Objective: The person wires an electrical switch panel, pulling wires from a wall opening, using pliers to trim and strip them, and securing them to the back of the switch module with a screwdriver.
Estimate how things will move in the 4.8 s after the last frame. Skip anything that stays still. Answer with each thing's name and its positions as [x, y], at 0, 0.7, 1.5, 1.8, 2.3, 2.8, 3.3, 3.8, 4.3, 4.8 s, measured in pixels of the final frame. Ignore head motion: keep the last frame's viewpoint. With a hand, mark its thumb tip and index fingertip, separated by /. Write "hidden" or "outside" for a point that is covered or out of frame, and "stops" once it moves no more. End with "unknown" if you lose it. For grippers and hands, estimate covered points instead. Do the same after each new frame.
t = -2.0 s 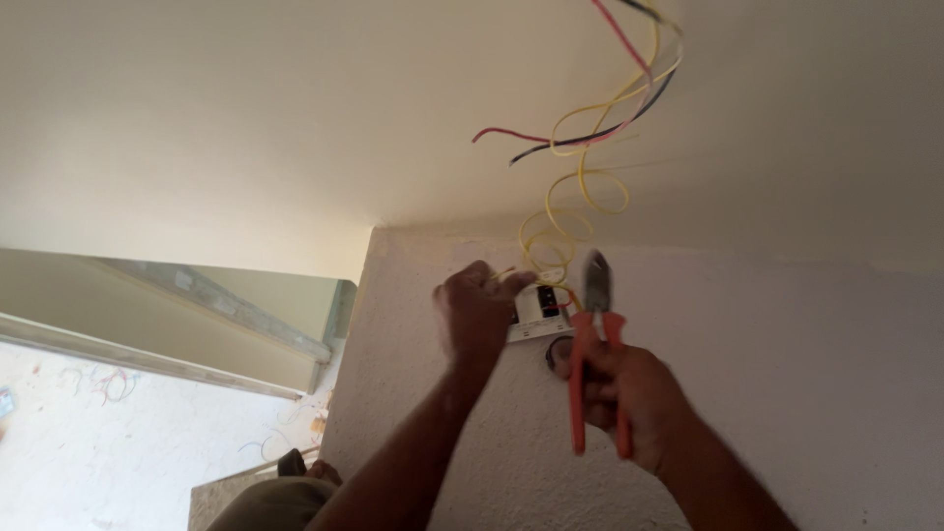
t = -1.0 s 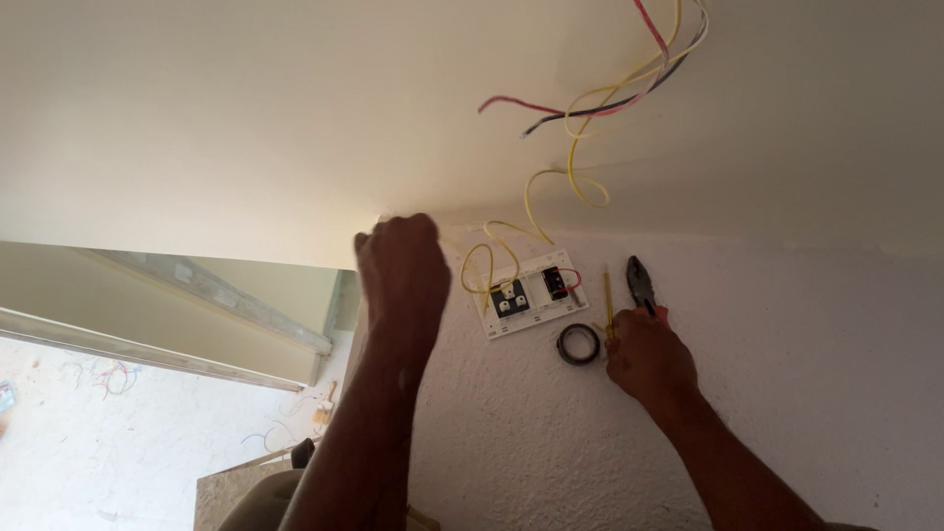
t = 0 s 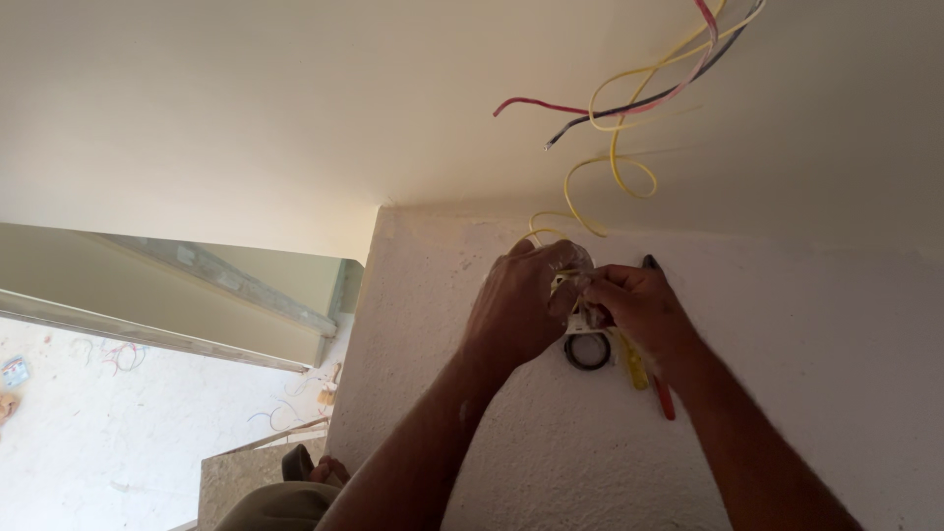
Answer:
red-handled pliers: [659, 386] [659, 386] [659, 386] [659, 386] [678, 324] [662, 376] [650, 359] [646, 346] [708, 325] [700, 336]
left hand: [573, 287]/[578, 272] [576, 341]/[592, 338] [597, 343]/[594, 337] [596, 324]/[592, 322] [576, 289]/[576, 297] [590, 302]/[585, 312] [592, 308]/[581, 316] [612, 321]/[576, 321] [590, 303]/[565, 308] [585, 294]/[605, 288]
right hand: [582, 284]/[575, 294] [630, 313]/[636, 300] [634, 320]/[633, 313] [657, 342]/[684, 316] [657, 342]/[688, 349] [659, 400]/[657, 411] [649, 382]/[650, 376] [641, 364]/[649, 371] [686, 330]/[674, 341] [670, 365]/[722, 353]

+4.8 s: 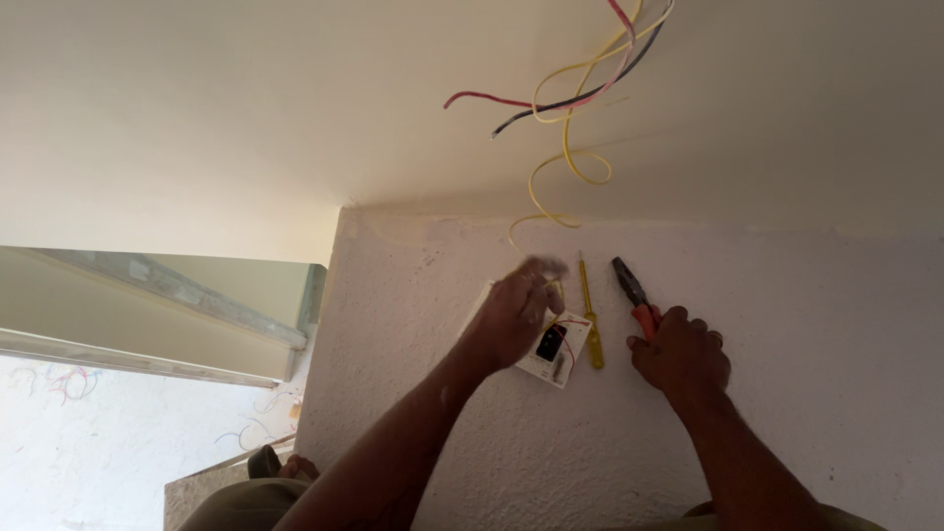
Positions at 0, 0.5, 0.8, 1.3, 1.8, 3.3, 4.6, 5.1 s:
red-handled pliers: [643, 310] [612, 292] stops
coiled yellow wire: [533, 196] [528, 196] [513, 201] [526, 199] stops
left hand: [543, 280]/[561, 274] [490, 239]/[503, 230] [442, 269]/[441, 270] [501, 242]/[500, 252] [546, 273]/[550, 280] [559, 310]/[557, 296] [550, 319]/[543, 312] [547, 319]/[546, 312]
right hand: [626, 345]/[672, 331] [587, 328]/[597, 322] [578, 322]/[590, 322] [607, 341]/[626, 339] [576, 318]/[580, 312] [576, 322]/[574, 315] [562, 321]/[561, 315] [565, 318]/[565, 320]

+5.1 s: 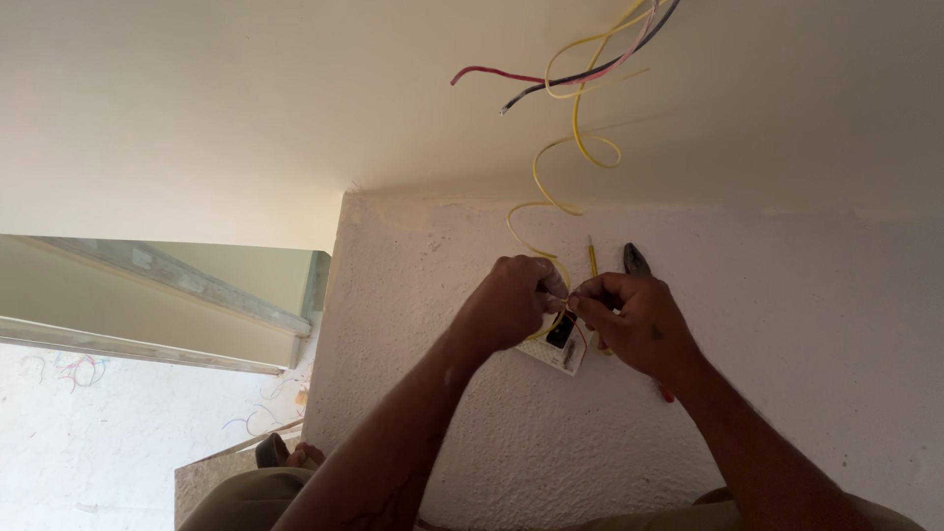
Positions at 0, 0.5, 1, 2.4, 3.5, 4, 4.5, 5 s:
left hand: [558, 304]/[557, 297] [549, 319]/[556, 302] [548, 297]/[541, 295] [543, 297]/[542, 296] [545, 301]/[545, 301] [543, 297]/[545, 297] [547, 298]/[545, 295] [522, 290]/[504, 255]
right hand: [575, 303]/[576, 305] [582, 302]/[577, 315] [567, 311]/[570, 304] [570, 316]/[576, 289] [574, 304]/[576, 295] [575, 298]/[567, 300] [563, 304]/[565, 301] [582, 281]/[583, 285]

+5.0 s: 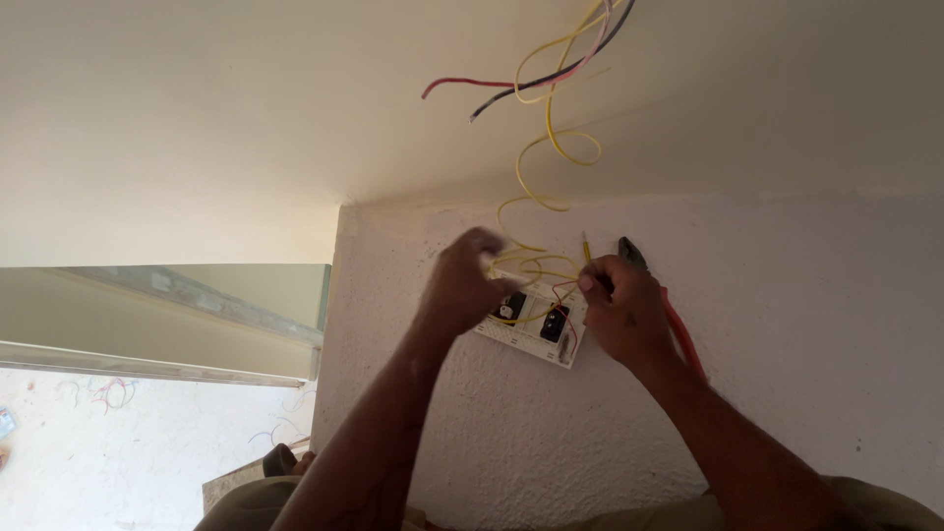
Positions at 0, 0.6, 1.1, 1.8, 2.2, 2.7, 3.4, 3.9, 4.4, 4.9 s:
white switch panel: [534, 317] [531, 314] [523, 310] [520, 268] [501, 256] [498, 255] [494, 255] [495, 257] stops
yellow screwdriver: [586, 251] [586, 251] [586, 251] [595, 301] [607, 276] [638, 251] [593, 272] [592, 277] [599, 274] [601, 277]
coiled yellow wire: [521, 177] [522, 177] [531, 155] [533, 171] stops
left hand: [521, 290]/[502, 256] [485, 293]/[470, 314] [452, 233]/[450, 239] [462, 214]/[487, 247] [459, 194]/[462, 219] [447, 191]/[473, 232] [443, 195]/[463, 240] [449, 196]/[459, 241] [441, 195]/[461, 249] [447, 194]/[452, 253]
right hand: [580, 277]/[581, 281] [573, 320]/[577, 346] [572, 312]/[573, 328] [589, 299]/[602, 294] [606, 309]/[625, 280] [648, 252]/[669, 257] [613, 277]/[630, 291] [610, 281]/[629, 294] [612, 282]/[632, 289] [611, 286]/[633, 298]

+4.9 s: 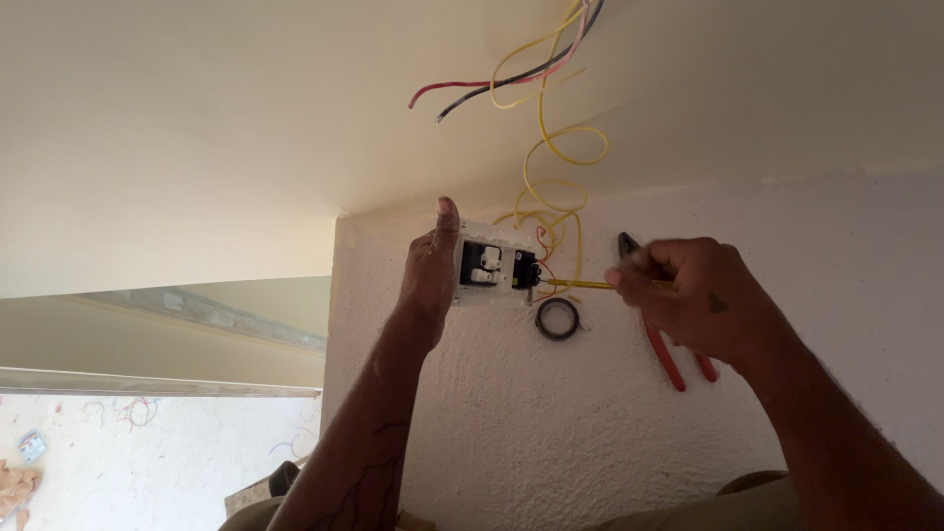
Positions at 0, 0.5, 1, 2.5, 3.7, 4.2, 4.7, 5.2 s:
yellow screwdriver: [599, 285] [615, 268] [612, 276] [600, 280] [603, 283] [598, 283] [627, 279] [621, 224]
left hand: [444, 201]/[454, 259] [429, 201]/[462, 252] [425, 203]/[468, 239] [472, 186]/[473, 253] [457, 189]/[473, 215] [452, 190]/[482, 234] [449, 190]/[469, 229] [441, 189]/[480, 225]
right hand: [617, 286]/[641, 296] [639, 270]/[643, 263] [631, 280]/[643, 271] [619, 283]/[624, 290] [620, 276]/[630, 292] [609, 277]/[617, 287] [642, 304]/[635, 281] [617, 256]/[616, 227]

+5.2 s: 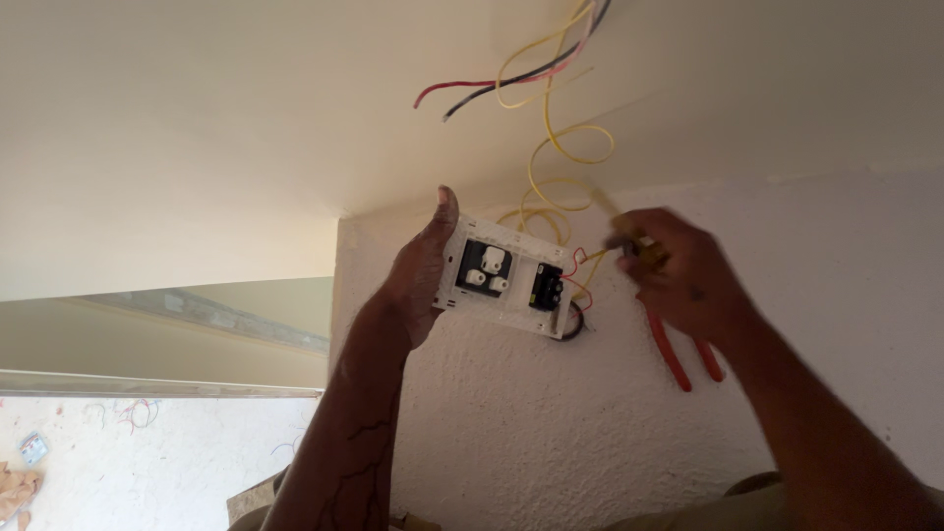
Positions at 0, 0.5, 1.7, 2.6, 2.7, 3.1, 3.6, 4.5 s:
white switch panel: [506, 277] [499, 248] [505, 247] [526, 254] [525, 249] [521, 248] [523, 252] [522, 214]
yellow screwdriver: [622, 226] [628, 211] [628, 217] [651, 221] [657, 213] [632, 235] [617, 257] [648, 224]
coiled yellow wire: [529, 171] [558, 168] [555, 157] [568, 151] [564, 153] [552, 155] [552, 160] [555, 163]
left hand: [441, 190]/[480, 227] [400, 188]/[467, 209] [400, 190]/[473, 205] [451, 189]/[513, 200] [458, 186]/[515, 198] [451, 195]/[505, 202] [459, 198]/[511, 207] [528, 257]/[522, 190]
right hand: [618, 259]/[617, 229] [611, 251]/[616, 244] [596, 263]/[588, 257] [609, 267]/[595, 264] [612, 259]/[601, 257] [593, 255]/[588, 251] [597, 267]/[593, 254] [578, 270]/[576, 273]

